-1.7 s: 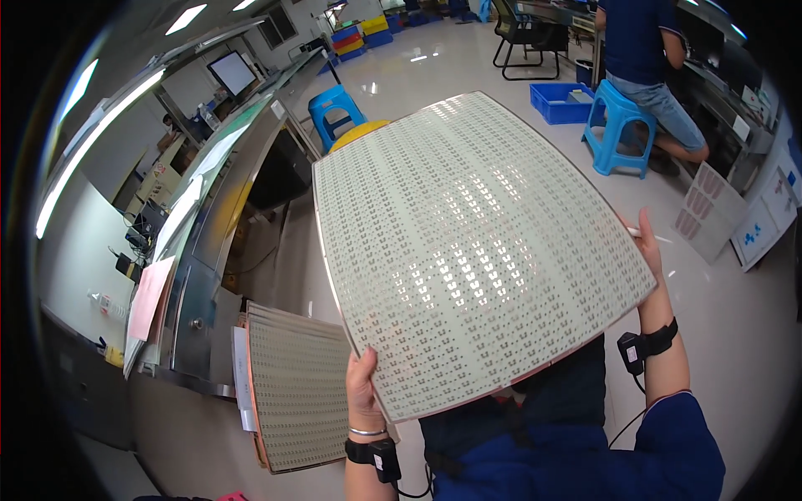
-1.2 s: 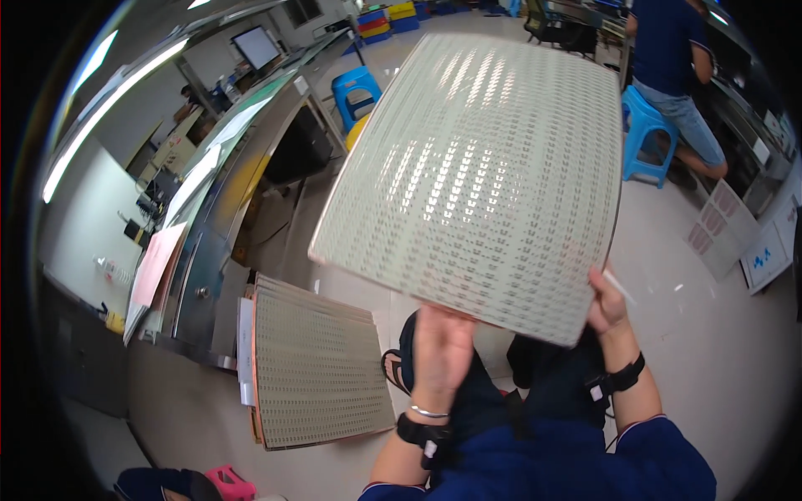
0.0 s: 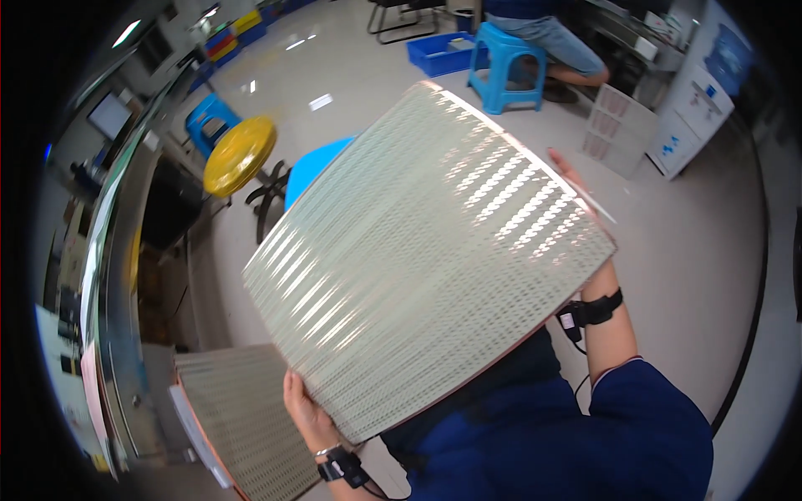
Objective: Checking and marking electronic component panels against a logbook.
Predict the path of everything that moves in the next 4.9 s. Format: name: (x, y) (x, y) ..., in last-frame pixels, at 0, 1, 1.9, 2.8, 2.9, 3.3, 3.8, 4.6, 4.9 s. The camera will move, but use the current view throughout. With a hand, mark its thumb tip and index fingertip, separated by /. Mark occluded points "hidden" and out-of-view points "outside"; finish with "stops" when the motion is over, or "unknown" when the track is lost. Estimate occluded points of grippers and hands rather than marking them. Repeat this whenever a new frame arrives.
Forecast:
pale green circuit panel: (426, 263) (301, 208) (415, 257) (397, 255) (390, 260) (357, 312) (284, 384) (262, 400) (243, 428)
white pen-shaped craft knife: (591, 202) (583, 140) (585, 182) (570, 185) (567, 184) (441, 192) (297, 376) (268, 426) (270, 372)
left hand: (294, 372)/(298, 359) (218, 375)/(213, 360) (268, 367)/(268, 350) (276, 379)/(276, 365) (279, 376)/(279, 361) (300, 392)/(296, 384) (267, 481)/(260, 469) (250, 496)/(250, 484) outside
right hand: (562, 174)/(547, 154) (562, 116)/(543, 108) (540, 144)/(516, 128) (513, 144)/(491, 141) (516, 144)/(494, 135) (386, 224)/(372, 222) (287, 390)/(280, 375) (259, 437)/(250, 413) (259, 387)/(248, 373)

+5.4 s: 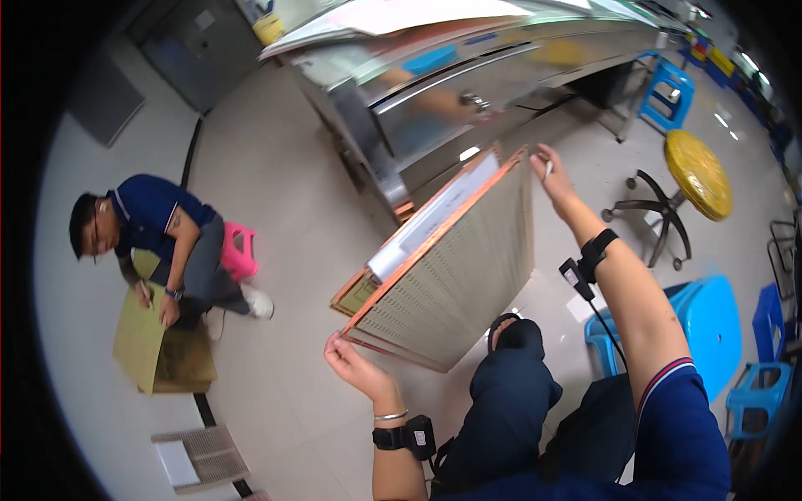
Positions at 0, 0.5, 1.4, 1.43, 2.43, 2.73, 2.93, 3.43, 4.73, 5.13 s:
pale green circuit panel: (457, 276) (466, 289) (502, 347) (502, 348) (505, 358) (506, 357) (507, 351) (466, 309) (465, 275) (465, 275)
stack of copper-edged circuit panels: (449, 267) (459, 277) (494, 340) (493, 341) (497, 348) (498, 346) (499, 344) (463, 300) (455, 266) (455, 266)
white pen-shaped craft knife: (548, 169) (567, 197) (523, 311) (522, 312) (522, 314) (520, 311) (534, 333) (494, 278) (667, 341) (704, 251)
left hand: (337, 341)/(337, 333) (367, 332)/(359, 322) (407, 379)/(387, 359) (409, 380)/(387, 359) (416, 388)/(387, 364) (417, 388)/(386, 363) (412, 385)/(386, 362) (399, 369)/(395, 365) (574, 352)/(573, 350) (607, 246)/(609, 239)
right hand: (527, 160)/(536, 149) (548, 177)/(545, 182) (501, 328)/(499, 310) (501, 333)/(498, 314) (500, 341)/(497, 320) (501, 338)/(498, 315) (518, 362)/(510, 333) (489, 283)/(484, 277) (662, 349)/(658, 335) (691, 243)/(681, 229)

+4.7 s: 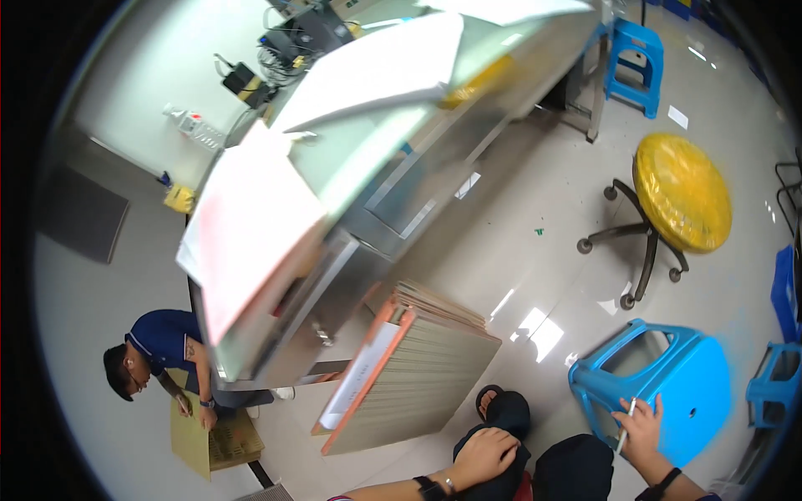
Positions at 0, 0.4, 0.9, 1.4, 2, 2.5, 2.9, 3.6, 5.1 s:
white pen-shaped craft knife: (625, 426) (638, 402) (342, 84) (289, 89) (309, 81) stops
black pen: hidden (426, 16) (426, 16) (426, 16) (426, 16) (426, 16) (426, 16) (426, 16) (348, 134)
pink form in plastic sleeve: (251, 232) (251, 232) (251, 232) (251, 232) (251, 232) (251, 232) (251, 232) (251, 232) (280, 241)
white logbook: (373, 69) (373, 69) (373, 69) (373, 69) (373, 69) (373, 69) (373, 69) (373, 69) (357, 91)
left hand: (514, 450)/(516, 445) (485, 431)/(497, 414) (283, 244)/(280, 220) (269, 246)/(262, 229) (274, 245)/(269, 226) (272, 250)/(265, 230) (269, 249)/(263, 230) (262, 257)/(257, 235) (318, 252)/(304, 223)
right hand: (624, 427)/(617, 418) (631, 380)/(623, 360) (371, 99)/(378, 97) (313, 108)/(304, 91) (277, 157)/(275, 124) (273, 162)/(275, 124) (281, 129)/(272, 118) (418, 35)/(412, 34) (366, 145)/(343, 148)

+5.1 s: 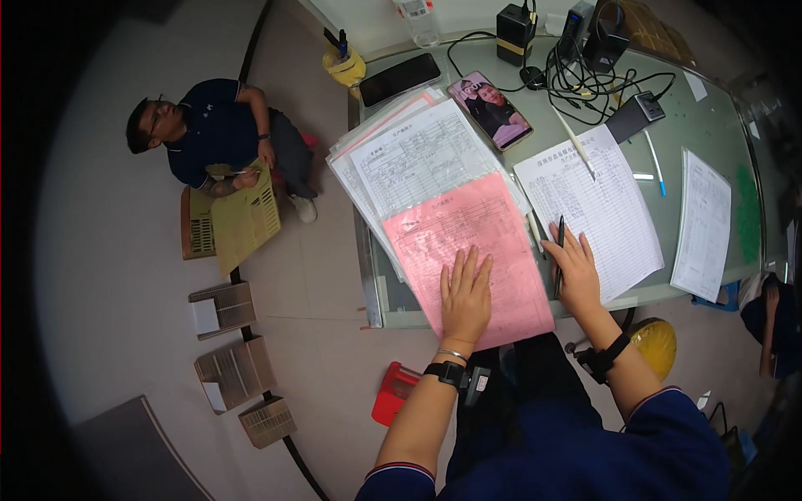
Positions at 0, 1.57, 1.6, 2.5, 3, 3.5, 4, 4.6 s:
black pen: (559, 250) (596, 237) (595, 236) (599, 235) (598, 238) (604, 229) (601, 234) (610, 229)
left hand: (485, 285)/(488, 258) (437, 265)/(440, 240) (437, 265)/(440, 240) (441, 265)/(445, 240) (437, 267)/(441, 242) (437, 266)/(438, 241) (437, 266)/(439, 241) (440, 267)/(445, 245)
right hand: (558, 260)/(548, 243) (566, 233)/(574, 234) (566, 234)/(573, 234) (571, 232)/(578, 235) (570, 233)/(578, 235) (576, 226)/(584, 230) (571, 233)/(580, 235) (584, 224)/(590, 227)

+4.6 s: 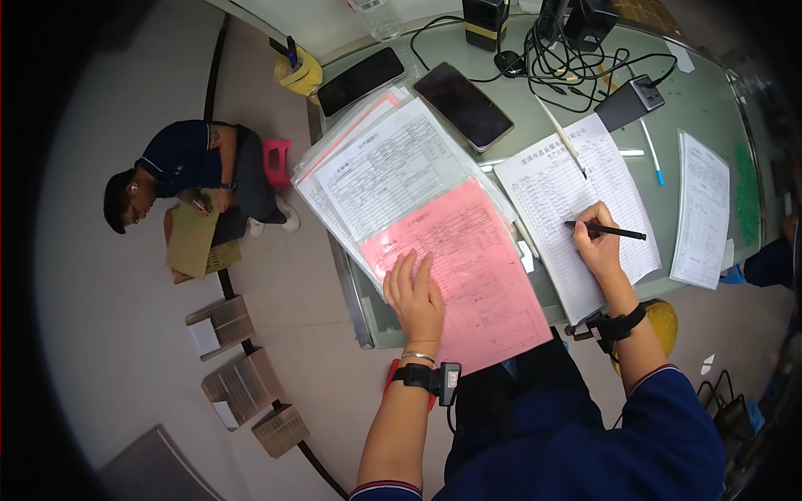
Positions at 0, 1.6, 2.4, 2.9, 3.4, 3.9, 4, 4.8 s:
black pen: (605, 229) (604, 229) (609, 228) (608, 228) (610, 227) (634, 217) (637, 213) (637, 208)
right hand: (577, 222)/(584, 225) (574, 224)/(582, 226) (578, 222)/(587, 225) (578, 222)/(586, 224) (580, 221)/(589, 224) (603, 209)/(610, 213) (609, 206)/(616, 210) (611, 201)/(617, 207)

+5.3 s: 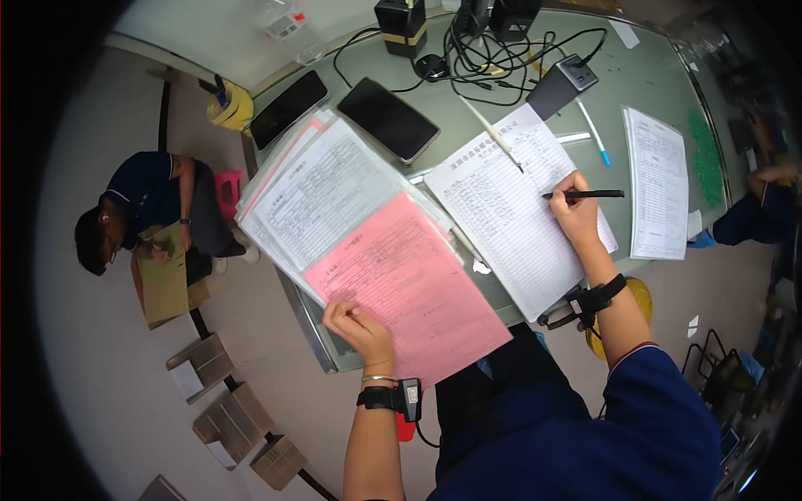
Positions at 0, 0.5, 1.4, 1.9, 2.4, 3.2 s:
black pen: (584, 194) (605, 183) (601, 182) (598, 183) (600, 185) (574, 228)
right hand: (554, 193)/(561, 195) (575, 179)/(581, 184) (573, 178)/(579, 183) (570, 180)/(576, 184) (570, 182)/(577, 186) (560, 211)/(554, 210)

